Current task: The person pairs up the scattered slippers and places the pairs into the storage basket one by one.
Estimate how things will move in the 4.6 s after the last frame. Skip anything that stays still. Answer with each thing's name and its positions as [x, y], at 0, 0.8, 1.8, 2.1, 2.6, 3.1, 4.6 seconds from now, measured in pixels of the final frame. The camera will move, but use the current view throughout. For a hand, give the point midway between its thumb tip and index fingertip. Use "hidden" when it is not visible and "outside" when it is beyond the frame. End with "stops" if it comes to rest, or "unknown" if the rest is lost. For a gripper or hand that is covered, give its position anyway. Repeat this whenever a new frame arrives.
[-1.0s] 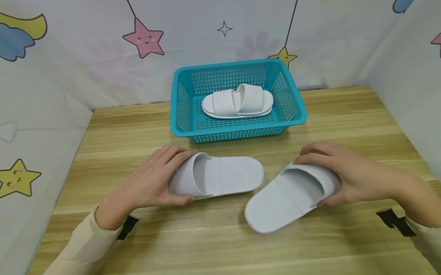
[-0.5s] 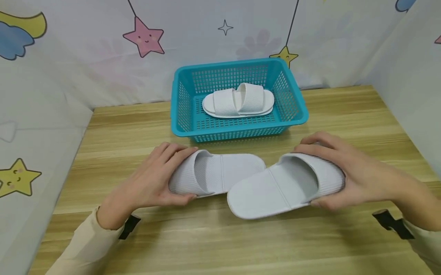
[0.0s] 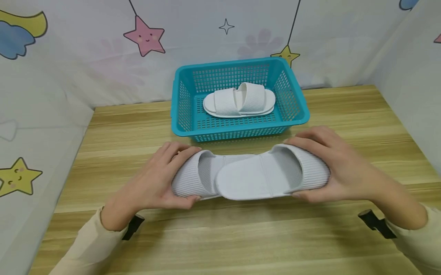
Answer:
light gray slipper: [212, 176] [210, 179] [222, 177] [224, 175] [226, 155] [236, 108] [218, 116]
light gray slipper: [273, 175] [257, 171] [243, 169] [246, 167] [251, 149] [263, 106] [235, 113]
left hand: [197, 173] [204, 175] [220, 172] [224, 170] [215, 155] [202, 142] [205, 148]
right hand: [285, 169] [264, 166] [238, 165] [238, 165] [245, 146] [258, 104] [233, 108]

